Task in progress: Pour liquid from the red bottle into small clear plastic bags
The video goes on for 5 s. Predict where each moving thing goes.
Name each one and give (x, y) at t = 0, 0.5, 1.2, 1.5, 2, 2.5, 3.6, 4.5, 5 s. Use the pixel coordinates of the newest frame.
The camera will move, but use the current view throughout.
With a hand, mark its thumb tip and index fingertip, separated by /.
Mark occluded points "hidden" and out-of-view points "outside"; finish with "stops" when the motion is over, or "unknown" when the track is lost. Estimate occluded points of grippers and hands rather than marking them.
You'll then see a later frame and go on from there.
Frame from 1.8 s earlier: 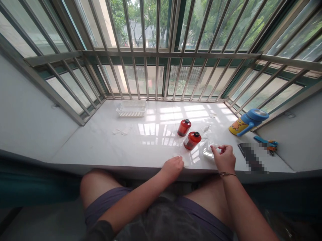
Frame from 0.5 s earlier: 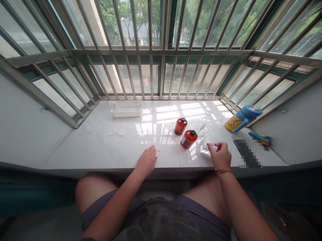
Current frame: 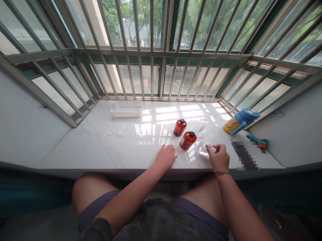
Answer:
white wipe: (175, 151) (176, 155) (178, 161) (134, 149) (93, 156) (95, 152) stops
red bottle: (180, 128) (180, 128) (180, 128) (180, 128) (180, 128) (180, 128) (138, 142) (127, 144) (124, 144)
red bottle: (188, 141) (188, 141) (188, 141) (188, 141) (188, 141) (188, 141) (188, 141) (188, 141) (185, 132)
clear square plastic bottle: (201, 133) (201, 133) (201, 133) (201, 133) (201, 133) (201, 133) hidden (157, 135) (155, 136)
small black bottle cap: (182, 121) (182, 121) (182, 121) (182, 121) (182, 121) (182, 121) (138, 139) (125, 140) (121, 141)
white pump top with tube: (203, 128) (203, 128) (203, 128) (203, 128) (203, 128) (203, 128) hidden (159, 130) (157, 132)
left hand: (175, 156)/(175, 149) (141, 137)/(138, 132) (176, 167)/(178, 159) (137, 156)/(137, 151) (107, 151)/(99, 151) (133, 157)/(127, 170) (146, 146)/(133, 132) (132, 142)/(126, 135) (129, 142)/(122, 136)
right hand: (207, 145)/(215, 148) (207, 145)/(215, 148) (207, 146)/(215, 149) (207, 146)/(216, 149) (207, 145)/(215, 148) (213, 137)/(215, 141) (166, 122)/(167, 116) (161, 133)/(160, 126) (186, 137)/(183, 126)

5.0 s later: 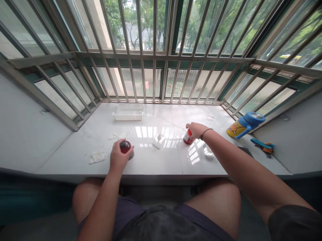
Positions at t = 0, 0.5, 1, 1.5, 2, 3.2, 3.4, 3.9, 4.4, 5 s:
red bottle: (126, 149) (125, 149) (126, 149) (127, 149) (138, 147) (146, 145) stops
red bottle: (189, 137) (186, 127) stops
clear square plastic bottle: (158, 141) (158, 141) (158, 141) (158, 140) (175, 154) stops
clear square plastic bottle: (208, 153) (209, 149) (208, 143) (206, 137) stops
small black bottle cap: (123, 145) (122, 145) (124, 145) (124, 145) (136, 143) (144, 141) stops
white pump top with tube: (160, 137) (160, 137) (160, 137) (158, 136) (177, 150) stops
left hand: (132, 146)/(125, 140) (132, 146)/(125, 140) (132, 147)/(125, 140) (132, 147)/(127, 140) (144, 146)/(140, 138) (152, 145)/(147, 137) stops
right hand: (190, 141)/(186, 130) (206, 150)/(204, 139) (190, 129)/(190, 127) (154, 143)/(155, 134) (174, 151)/(175, 148) stops

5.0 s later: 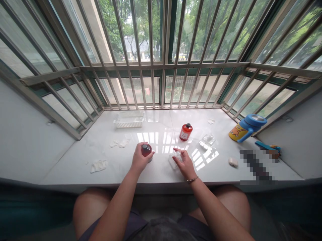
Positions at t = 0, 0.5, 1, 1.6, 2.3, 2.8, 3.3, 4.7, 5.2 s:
left hand: (152, 152)/(147, 145) (152, 152)/(147, 145) (153, 152)/(147, 145) (153, 152)/(147, 145) (153, 152)/(146, 144) (153, 151)/(142, 146) (153, 152)/(143, 144) (153, 152)/(144, 145) (146, 147)/(146, 144)
right hand: (174, 157)/(176, 151) (176, 156)/(175, 150) (170, 163)/(176, 151) (170, 162)/(175, 153) (171, 161)/(174, 153) (171, 162)/(176, 151) (171, 161)/(175, 152) (171, 160)/(174, 153) (175, 157)/(174, 153)

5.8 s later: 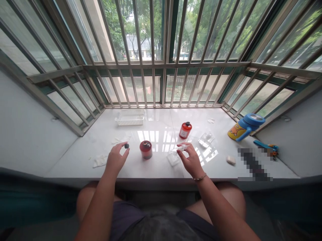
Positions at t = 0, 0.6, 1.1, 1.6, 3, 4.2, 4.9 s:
red bottle: (146, 150) (146, 150) (146, 150) (146, 150) (146, 150) (146, 148) (159, 191)
small black bottle cap: (127, 146) (117, 155) (118, 157) (120, 157) hidden (121, 156) (121, 156)
white pump top with tube: (182, 147) (183, 149) (183, 148) (180, 148) (133, 146) (125, 141) (125, 141)
left hand: (127, 150)/(127, 144) (116, 158)/(118, 156) (117, 159)/(117, 158) (119, 158)/(120, 155) (132, 150)/(135, 144) (151, 154)/(144, 140) (153, 211)/(168, 178)
right hand: (179, 151)/(178, 148) (178, 152)/(179, 150) (179, 151)/(180, 147) (177, 151)/(177, 148) (161, 172)/(163, 161) (175, 180)/(175, 180) (165, 213)/(157, 175)

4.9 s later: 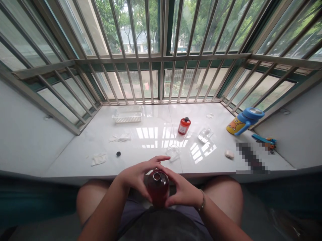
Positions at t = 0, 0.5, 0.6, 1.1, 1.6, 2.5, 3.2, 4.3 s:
red bottle: (158, 187) (179, 179) (185, 174) (192, 167) (184, 164) (185, 160) (186, 159) (186, 157)
clear square plastic bottle: (173, 154) (173, 154) (173, 154) (171, 156) (162, 167) (167, 172) stops
left hand: (151, 207)/(167, 175) (166, 158)/(164, 144) (170, 157)/(164, 144) (174, 162)/(171, 149) (167, 175)/(162, 157) (170, 178)/(165, 160) stops
right hand: (165, 209)/(156, 172) (172, 191)/(174, 169) (177, 180)/(183, 164) (184, 172)/(193, 158) (180, 167)/(185, 154) (185, 161)/(182, 152) (186, 160)/(180, 152) (187, 157)/(179, 150)

